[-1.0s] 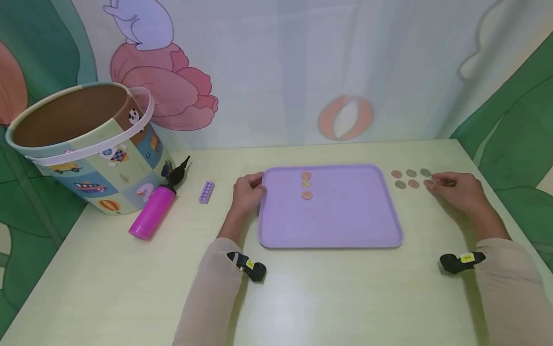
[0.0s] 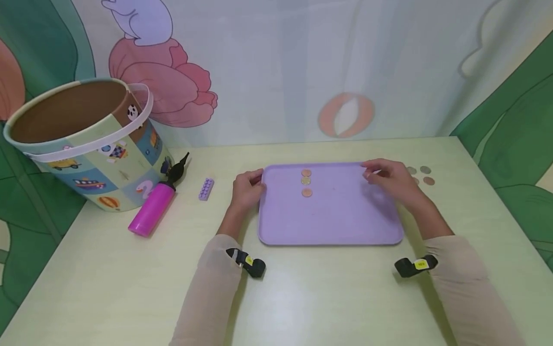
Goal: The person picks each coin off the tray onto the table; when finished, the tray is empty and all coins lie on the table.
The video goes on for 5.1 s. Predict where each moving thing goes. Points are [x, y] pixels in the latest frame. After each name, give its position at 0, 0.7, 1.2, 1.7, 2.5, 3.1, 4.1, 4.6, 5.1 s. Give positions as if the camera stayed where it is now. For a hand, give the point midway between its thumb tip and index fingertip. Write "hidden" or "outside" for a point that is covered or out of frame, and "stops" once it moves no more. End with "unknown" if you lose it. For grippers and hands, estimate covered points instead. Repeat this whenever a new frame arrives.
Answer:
copper coin: [307, 192] [307, 192] [306, 193] [306, 192] [318, 194] [370, 180] [405, 194] stops
right hand: [356, 171] [307, 187] [303, 191] [303, 191] [313, 192] [363, 180] [396, 193] [395, 193] [388, 186]

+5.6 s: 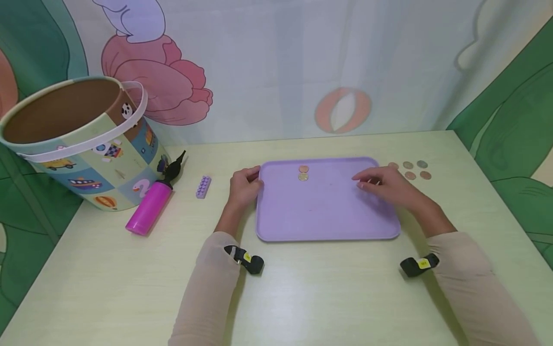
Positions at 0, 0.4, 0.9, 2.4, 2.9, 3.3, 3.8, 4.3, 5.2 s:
gold coin: [303, 177] [303, 177] [303, 177] [306, 181] [306, 181] [307, 181] [309, 184] [319, 181] [391, 174]
right hand: [350, 182] [324, 184] [307, 178] [304, 181] [305, 182] [304, 183] [305, 186] [314, 182] [380, 174]

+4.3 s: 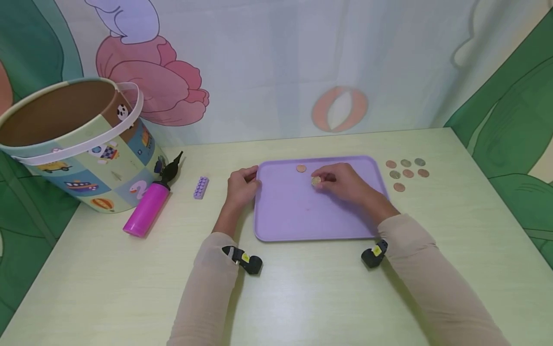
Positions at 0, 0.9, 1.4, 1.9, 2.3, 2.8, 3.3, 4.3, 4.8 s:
gold coin: [316, 181] [388, 173] [417, 182] [414, 186] stops
right hand: [312, 181] [378, 172] [405, 180] [403, 184] [402, 185] [404, 182] [393, 180] [321, 176] [303, 169]

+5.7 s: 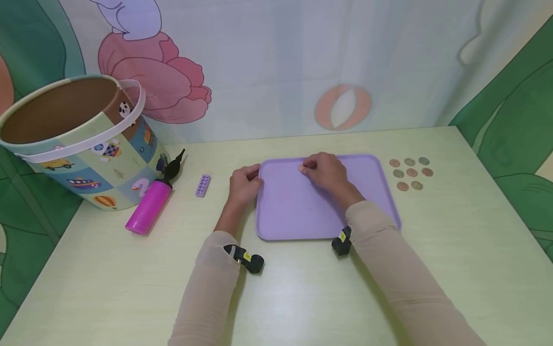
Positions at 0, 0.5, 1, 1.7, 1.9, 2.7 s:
copper coin: [302, 168] [307, 171] [311, 174] [331, 179] [342, 180] hidden
right hand: [300, 166] [304, 173] [307, 175] [326, 179] [337, 178] unknown

